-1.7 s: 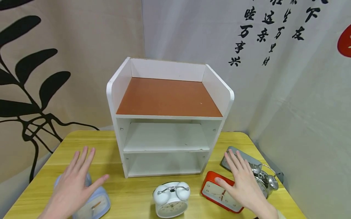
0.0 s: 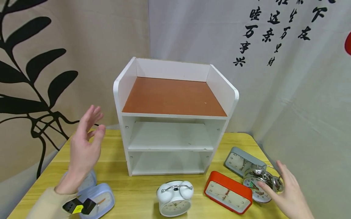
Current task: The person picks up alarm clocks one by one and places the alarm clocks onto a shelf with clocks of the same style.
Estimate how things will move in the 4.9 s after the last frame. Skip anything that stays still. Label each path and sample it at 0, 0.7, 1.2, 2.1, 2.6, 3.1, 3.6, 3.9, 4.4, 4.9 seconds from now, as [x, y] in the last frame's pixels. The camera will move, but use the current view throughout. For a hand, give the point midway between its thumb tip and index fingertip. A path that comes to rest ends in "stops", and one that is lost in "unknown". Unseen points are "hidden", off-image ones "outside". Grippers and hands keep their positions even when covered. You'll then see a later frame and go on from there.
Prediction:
left hand: [98, 115] [106, 99] [109, 88] [118, 83] stops
right hand: [265, 169] [266, 173] [264, 174] [259, 177] [260, 177] [259, 176] [263, 172] [266, 169] [257, 168] [247, 167]

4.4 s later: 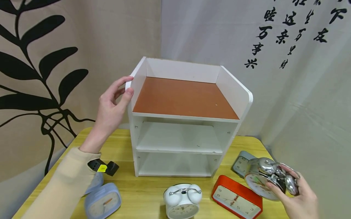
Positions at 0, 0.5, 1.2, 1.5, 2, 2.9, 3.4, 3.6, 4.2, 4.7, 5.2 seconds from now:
right hand: [269, 174] [259, 172] [246, 158] [237, 150] [221, 134] [194, 86] [176, 67] [171, 66] [159, 63] [156, 65] [153, 64]

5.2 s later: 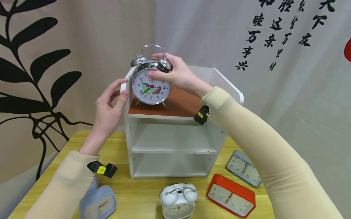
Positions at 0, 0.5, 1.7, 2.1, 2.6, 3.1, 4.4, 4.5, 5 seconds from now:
right hand: [147, 66] [148, 67] [157, 54] [165, 53] [176, 65] [185, 109] [183, 172] [182, 175] [181, 184]

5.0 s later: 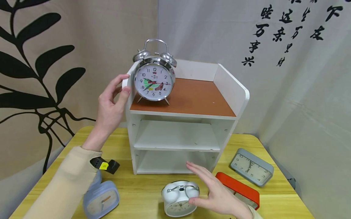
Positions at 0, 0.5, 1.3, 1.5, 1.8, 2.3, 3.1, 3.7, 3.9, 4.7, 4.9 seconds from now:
white twin-bell alarm clock: [180, 198] [180, 198] [180, 198] [180, 199] [180, 199] [181, 199] [182, 196] [189, 188] [192, 185] [206, 161] [208, 153]
right hand: [183, 182] [181, 188] [177, 191] [178, 192] [178, 193] [178, 193] [181, 190] [189, 184] [192, 182] [207, 159] [209, 152]

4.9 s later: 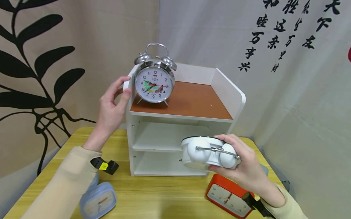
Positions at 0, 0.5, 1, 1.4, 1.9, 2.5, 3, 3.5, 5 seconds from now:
white twin-bell alarm clock: [207, 153] [212, 133] [214, 112] [213, 99] [213, 89] [212, 90] [213, 90] stops
right hand: [207, 153] [213, 132] [217, 111] [218, 93] [216, 81] [215, 81] [214, 81] [214, 81] [216, 79]

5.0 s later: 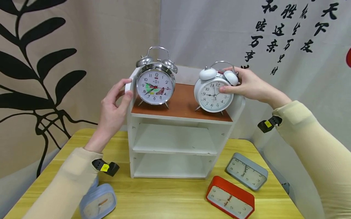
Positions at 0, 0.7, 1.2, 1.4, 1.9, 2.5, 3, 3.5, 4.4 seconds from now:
right hand: [216, 81] [228, 76] [235, 91] [237, 100] [236, 128] [236, 153] [235, 166] [228, 175] [220, 187]

